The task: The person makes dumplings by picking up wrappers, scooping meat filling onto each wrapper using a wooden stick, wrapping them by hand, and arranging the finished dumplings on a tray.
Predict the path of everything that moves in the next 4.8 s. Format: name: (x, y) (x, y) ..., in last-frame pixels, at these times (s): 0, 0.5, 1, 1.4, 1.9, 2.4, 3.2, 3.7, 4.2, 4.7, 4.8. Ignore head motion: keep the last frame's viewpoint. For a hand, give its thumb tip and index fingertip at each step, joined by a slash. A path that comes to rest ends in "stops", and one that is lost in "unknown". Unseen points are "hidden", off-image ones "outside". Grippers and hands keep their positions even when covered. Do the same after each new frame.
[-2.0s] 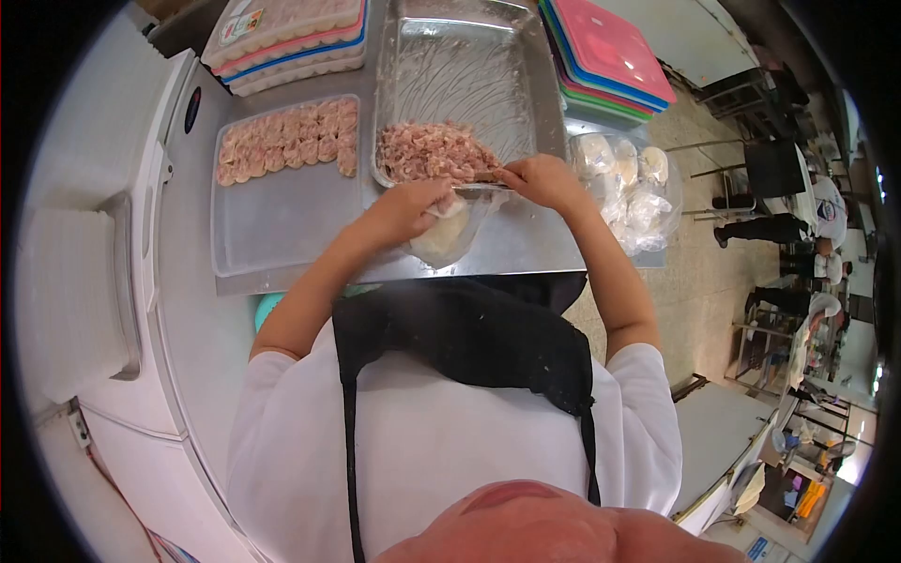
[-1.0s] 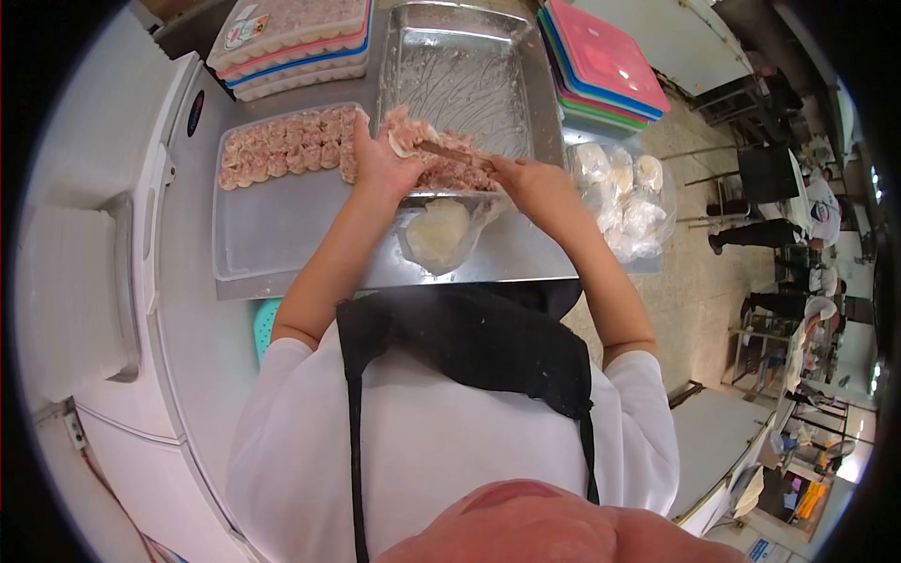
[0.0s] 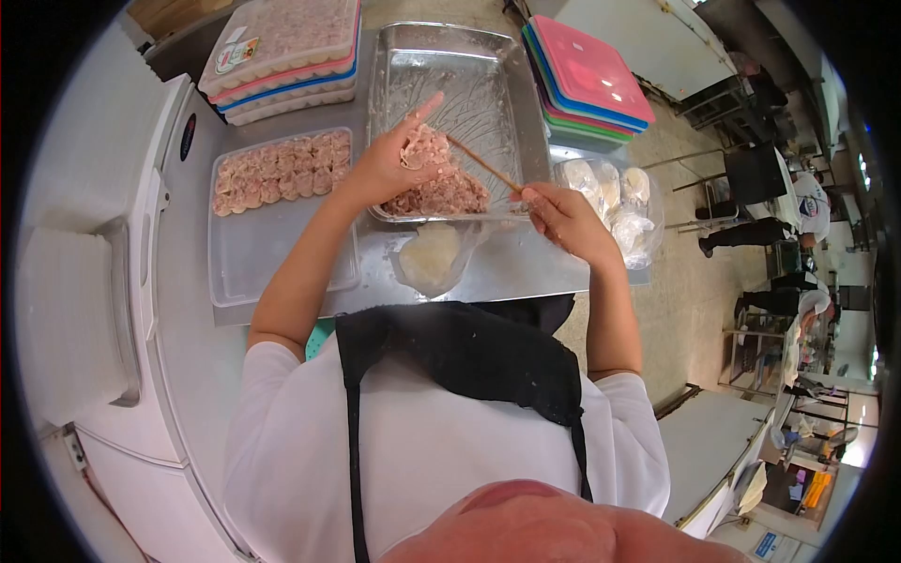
flat wooden spreading stick: (490, 167) (457, 199) (489, 189) (466, 185) (450, 193) (471, 161) (483, 144) (468, 157) (456, 186) (468, 198) (460, 191)
round dumpling wrapper: (421, 148) (413, 182) (404, 168) (418, 178) (409, 180) (403, 169) (302, 213) (323, 203) stops
left hand: (443, 172)/(436, 102) (433, 207)/(441, 177) (421, 184)/(410, 157) (436, 205)/(437, 181) (432, 206)/(432, 178) (422, 191)/(412, 156) (309, 221)/(289, 196) (331, 204)/(312, 170) (424, 257)/(433, 248) (428, 284)/(433, 268) (428, 280)/(429, 266)
right hand: (526, 190)/(513, 200) (489, 220)/(483, 203) (516, 210)/(512, 198) (507, 204)/(502, 184) (493, 219)/(482, 200) (515, 197)/(507, 175) (497, 171)/(488, 169) (488, 184)/(482, 180) (472, 185)/(486, 188) (475, 194)/(481, 197) (463, 200)/(473, 197)

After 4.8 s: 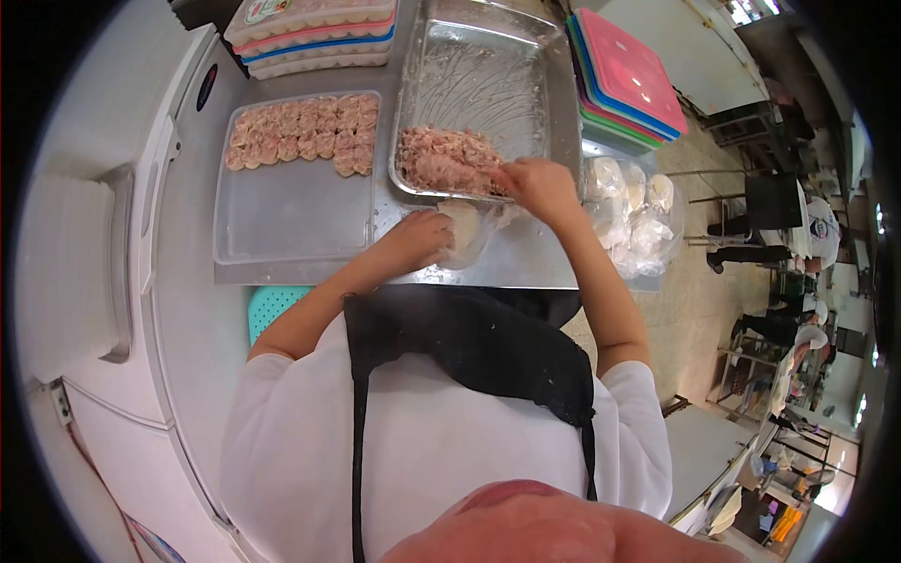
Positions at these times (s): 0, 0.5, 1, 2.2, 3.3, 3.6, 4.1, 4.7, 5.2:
flat wooden spreading stick: (490, 172) (505, 148) (510, 163) (482, 160) (475, 172) (465, 161) (479, 172) (504, 153) (499, 151)
round dumpling wrapper: hidden (458, 232) (444, 233) (410, 126) (436, 161) (432, 144) (440, 155) (435, 142) (402, 143)
left hand: (444, 259)/(447, 244) (455, 228)/(460, 222) (433, 225)/(435, 215) (367, 97)/(411, 97) (451, 190)/(462, 161) (450, 162)/(443, 141) (460, 177)/(464, 145) (457, 164)/(457, 136) (419, 163)/(414, 132)
right hand: (492, 181)/(502, 180) (520, 154)/(506, 168) (527, 166)/(510, 180) (513, 184)/(512, 166) (509, 191)/(500, 176) (507, 188)/(500, 167) (508, 202)/(504, 185) (538, 188)/(534, 170) (536, 183)/(531, 163)

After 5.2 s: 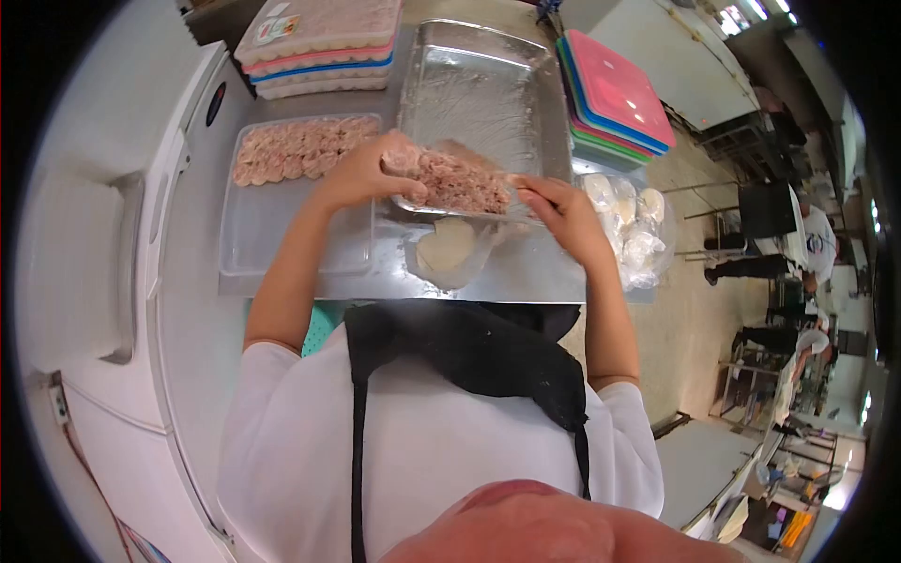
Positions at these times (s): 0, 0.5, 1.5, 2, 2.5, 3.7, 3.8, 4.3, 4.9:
flat wooden spreading stick: (490, 167) (507, 168) (484, 204) (492, 209) (469, 200) (475, 158) (485, 141) (484, 172) (473, 186)
round dumpling wrapper: (400, 160) (320, 185) stops
round dumpling wrapper: hidden hidden hidden (450, 241) (427, 226) (408, 140) (424, 133) (424, 157) (431, 171)
left hand: (416, 180)/(412, 151) (327, 196)/(308, 158) (442, 247)/(451, 234) (447, 250)/(446, 244) (413, 202)/(431, 203) (390, 111)/(418, 111) (424, 132)/(430, 109) (442, 176)/(435, 163) (443, 192)/(455, 166)
right hand: (525, 196)/(521, 179) (532, 199)/(529, 191) (500, 208)/(512, 216) (507, 209)/(520, 215) (476, 198)/(480, 208) (510, 178)/(506, 162) (519, 176)/(515, 165) (514, 193)/(511, 178) (505, 213)/(497, 201)

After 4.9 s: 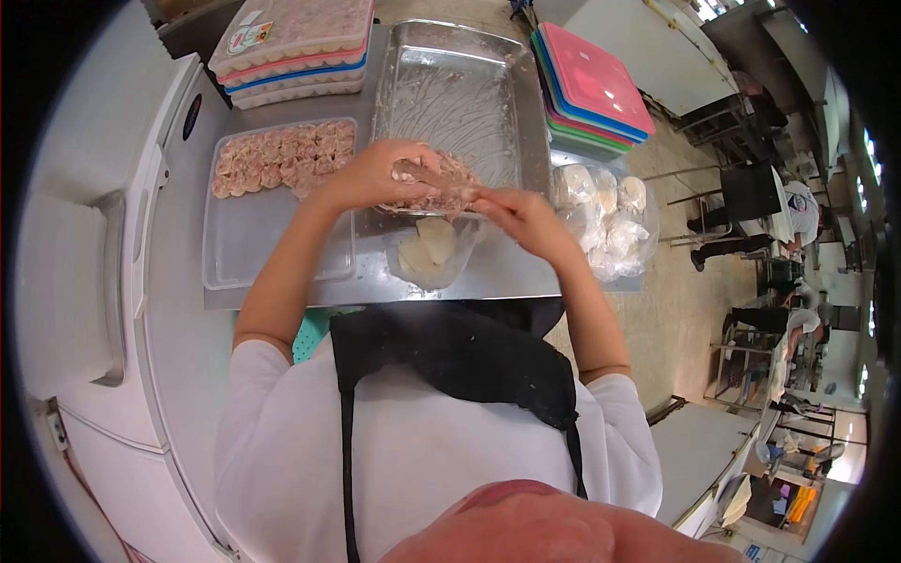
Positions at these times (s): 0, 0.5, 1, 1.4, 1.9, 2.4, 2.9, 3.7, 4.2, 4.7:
flat wooden spreading stick: (450, 184) (471, 159) (480, 157) (489, 149) (468, 177) (474, 205) (490, 191) (463, 187) (467, 174) (439, 198)
round dumpling wrapper: (407, 172) (394, 163) (281, 165) (285, 198) stops
round dumpling wrapper: hidden hidden hidden hidden hidden hidden hidden (433, 242) (415, 207) (325, 175)
folded dumpling wrapper: (436, 239) (436, 239) (436, 239) (436, 239) (436, 239) (444, 243) (454, 235) (474, 252) stops
left hand: (420, 192)/(431, 166) (418, 189)/(417, 151) (291, 182)/(277, 156) (293, 204)/(272, 172) (333, 204)/(331, 179) (434, 249)/(442, 231) (452, 245)/(448, 239) (441, 244)/(438, 235) (392, 185)/(412, 181) (319, 164)/(326, 160)
right hand: (484, 209)/(476, 198) (515, 186)/(507, 170) (494, 180)/(483, 175) (500, 178)/(489, 173) (496, 182)/(498, 179) (491, 210)/(499, 214) (513, 192)/(525, 192) (475, 189)/(487, 190) (482, 180)/(483, 185) (451, 197)/(463, 203)

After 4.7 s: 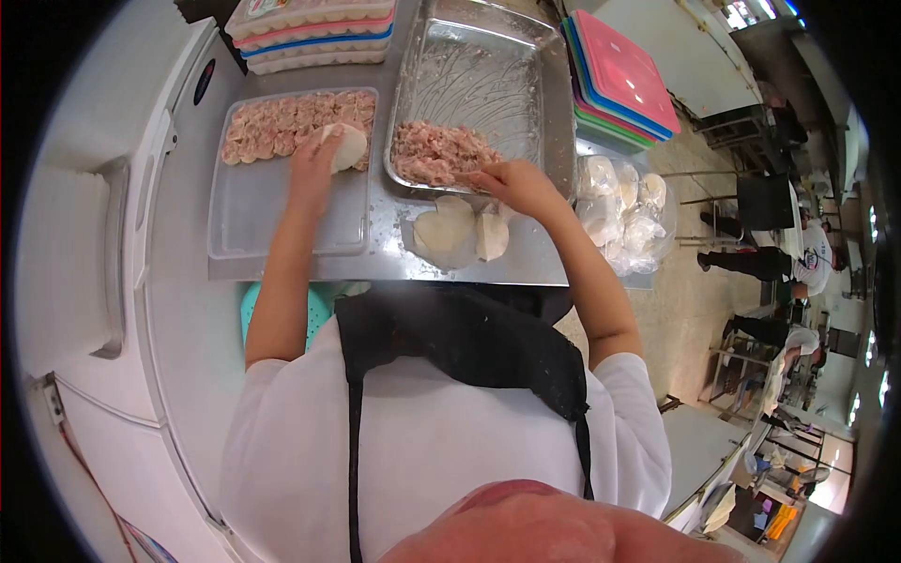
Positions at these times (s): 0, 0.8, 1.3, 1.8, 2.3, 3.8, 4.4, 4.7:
flat wooden spreading stick: (462, 177) (475, 134) (471, 131) (491, 145) (478, 133) (478, 144) (481, 161) (463, 148)
round dumpling wrapper: (343, 145) (434, 111) (412, 116) (430, 115) (416, 124) (439, 135) (433, 141) (428, 133)
left hand: (338, 134)/(346, 129) (390, 79)/(439, 77) (376, 78)/(418, 87) (451, 137)/(452, 86) (437, 145)/(433, 130) (455, 155)/(450, 133) (447, 161)/(453, 135) (445, 155)/(444, 130)
right hand: (475, 177)/(486, 185) (486, 151)/(484, 138) (512, 166)/(508, 140) (520, 173)/(512, 172) (515, 166)/(511, 145) (518, 174)/(514, 150) (515, 190)/(510, 174) (516, 175)/(516, 156)

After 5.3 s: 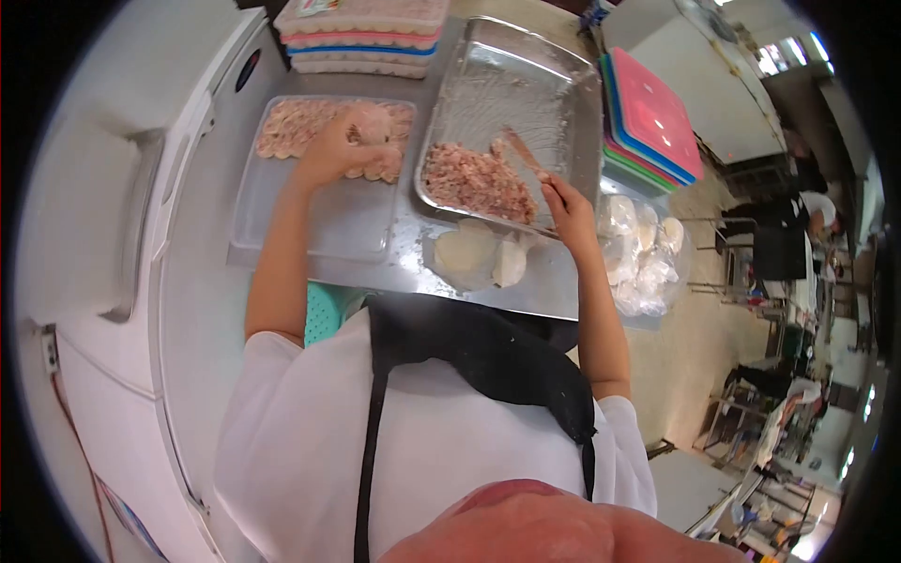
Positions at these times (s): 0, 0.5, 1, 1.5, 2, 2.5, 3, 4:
flat wooden spreading stick: (531, 160) (533, 161) (532, 164) (517, 195) (498, 191) (503, 189) (527, 172) (519, 156)
round dumpling wrapper: (369, 129) (313, 172) stops
round dumpling wrapper: hidden hidden hidden hidden hidden (451, 240) (464, 187) (450, 133)
folded dumpling wrapper: (510, 262) (510, 262) (510, 262) (517, 262) (476, 262) hidden hidden hidden
left hand: (387, 148)/(378, 120) (320, 176)/(302, 148) (324, 181)/(316, 151) (506, 283)/(510, 276) (465, 254)/(463, 246) (449, 245)/(450, 232) (454, 176)/(462, 159) (439, 107)/(458, 103)
right hand: (546, 188)/(545, 177) (545, 192)/(547, 186) (540, 194)/(544, 186) (537, 201)/(545, 206) (509, 191)/(516, 194) (511, 195)/(527, 203) (543, 183)/(526, 197) (546, 186)/(544, 166)

